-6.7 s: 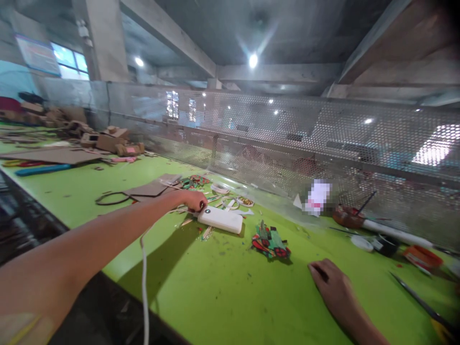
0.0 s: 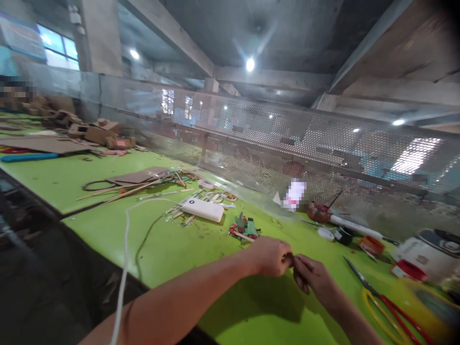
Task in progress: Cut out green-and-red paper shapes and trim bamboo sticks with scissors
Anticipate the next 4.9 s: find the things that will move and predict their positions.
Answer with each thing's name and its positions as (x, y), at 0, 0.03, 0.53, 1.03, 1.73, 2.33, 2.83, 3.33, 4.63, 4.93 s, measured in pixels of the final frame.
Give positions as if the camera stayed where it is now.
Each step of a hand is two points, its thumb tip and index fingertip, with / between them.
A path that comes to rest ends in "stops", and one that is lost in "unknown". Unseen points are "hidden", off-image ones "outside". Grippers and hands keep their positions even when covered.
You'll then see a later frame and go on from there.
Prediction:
thin bamboo stick: hidden hidden hidden hidden (292, 250) (293, 247) (291, 248) (290, 247) (282, 245) (274, 251)
thin bamboo stick: hidden hidden hidden hidden (293, 252) (294, 250) (293, 251) (291, 250) (283, 252) (273, 259)
left hand: (289, 261)/(289, 261) (290, 262)/(289, 262) (292, 262)/(286, 262) (293, 253)/(287, 259) (289, 257)/(288, 259) (293, 250)/(285, 254) (293, 251)/(288, 256) (292, 251)/(285, 256) (295, 247)/(288, 256) (296, 249)/(292, 257)
right hand: (291, 260)/(291, 272) (291, 260)/(291, 273) (294, 257)/(296, 270) (299, 250)/(296, 261) (299, 248)/(299, 259) (307, 247)/(305, 255) (308, 248)/(304, 255) (306, 248)/(304, 252) stops

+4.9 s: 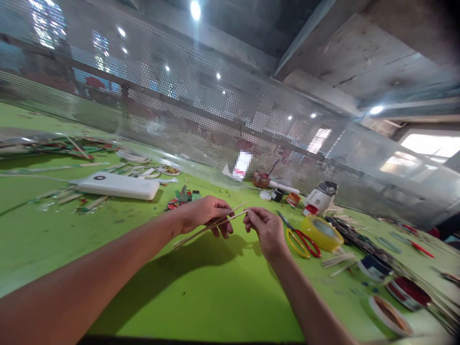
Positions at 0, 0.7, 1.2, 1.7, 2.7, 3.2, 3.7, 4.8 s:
yellow-and-red handled scissors: (297, 237) (297, 237) (297, 237) (297, 237) (297, 237) (304, 239) (292, 231) (250, 222)
thin bamboo stick: (216, 220) (202, 203) (215, 221) (223, 216) (234, 217) (222, 205) (223, 203) (215, 193)
thin bamboo stick: (212, 228) (220, 228) (215, 229) (219, 221) (215, 232) stops
left hand: (237, 213)/(233, 222) (217, 196)/(216, 200) (237, 213)/(233, 218) (241, 215)/(234, 217) (236, 216)/(231, 225) (238, 206)/(237, 210) (242, 205)/(243, 208) (227, 191)/(224, 201)
right hand: (247, 212)/(245, 213) (256, 209)/(253, 211) (254, 210)/(251, 211) (255, 210)/(249, 208) (245, 213)/(246, 219) (277, 218)/(274, 216) (296, 238)/(295, 237) (236, 227)/(242, 219)

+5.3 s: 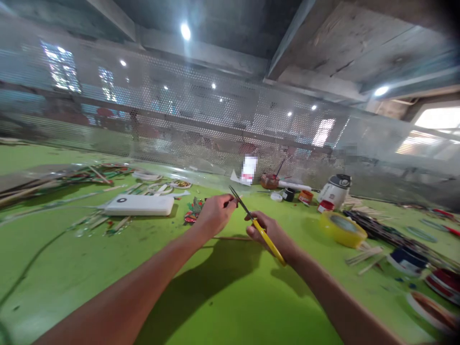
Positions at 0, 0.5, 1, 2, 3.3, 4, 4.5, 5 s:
yellow-and-red handled scissors: (257, 225) (259, 229) (261, 232) (266, 232) (270, 233) stops
thin bamboo stick: (226, 204) (229, 210) (219, 221) (222, 222) (228, 224) (239, 219) stops
left hand: (237, 201)/(235, 210) (240, 208)/(239, 215) (241, 212)/(242, 216) (244, 213)/(246, 216) (253, 218)/(254, 220) (254, 218)/(252, 217) (255, 220)/(254, 224) (255, 219)/(250, 226)
right hand: (245, 231)/(246, 223) (249, 225)/(248, 229) (256, 229)/(251, 227) (260, 230)/(255, 233) (263, 231)/(258, 232) (266, 234)/(261, 235) (266, 233)/(260, 233) (266, 233)/(262, 237)

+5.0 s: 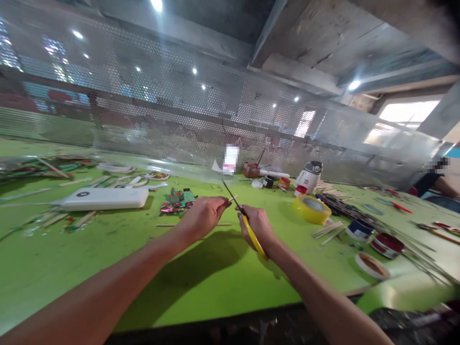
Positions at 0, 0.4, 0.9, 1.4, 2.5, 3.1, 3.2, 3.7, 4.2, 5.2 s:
yellow-and-red handled scissors: (245, 219) (244, 216) (246, 217) (247, 213) (250, 208) (249, 210) (251, 209) (256, 207) stops
thin bamboo stick: (216, 208) (206, 207) (213, 207) (211, 204) (179, 223) (175, 223) (174, 223) (169, 222) hidden hidden
thin bamboo stick: (218, 225) (218, 225) (218, 225) (218, 225) (218, 225) (213, 200) (214, 201) (217, 201) (223, 207) (217, 218)
left hand: (230, 205)/(227, 213) (228, 202)/(227, 205) (231, 204)/(227, 213) (228, 200)/(224, 209) (225, 212)/(226, 216) (226, 199)/(227, 201) (227, 199)/(227, 201) (228, 200)/(228, 201) (232, 206)/(235, 207) (240, 209)/(237, 213)
right hand: (243, 218)/(239, 222) (240, 215)/(235, 215) (241, 217)/(235, 218) (240, 208)/(238, 212) (242, 208)/(245, 202) (237, 210)/(235, 199) (238, 209)/(236, 198) (243, 203)/(242, 198) stops

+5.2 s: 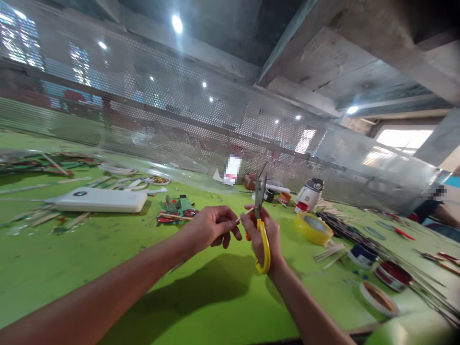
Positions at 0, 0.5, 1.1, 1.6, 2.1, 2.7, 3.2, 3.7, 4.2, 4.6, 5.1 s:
thin bamboo stick: (219, 232) (220, 235) (222, 231) (223, 229) (223, 228) (222, 229) (222, 229) (225, 226) (226, 223) stops
left hand: (242, 223)/(238, 227) (242, 224)/(241, 230) (240, 225)/(241, 234) (240, 223)/(238, 234) (238, 223)/(240, 230) (239, 226)/(240, 235) (240, 224)/(242, 229) (240, 221)/(237, 232) (241, 221)/(238, 229) (242, 221)/(238, 236) (242, 220)/(234, 239)
right hand: (242, 217)/(247, 210) (255, 211)/(255, 208) (249, 213)/(250, 210) (243, 217)/(247, 210) (250, 214)/(253, 208) stops

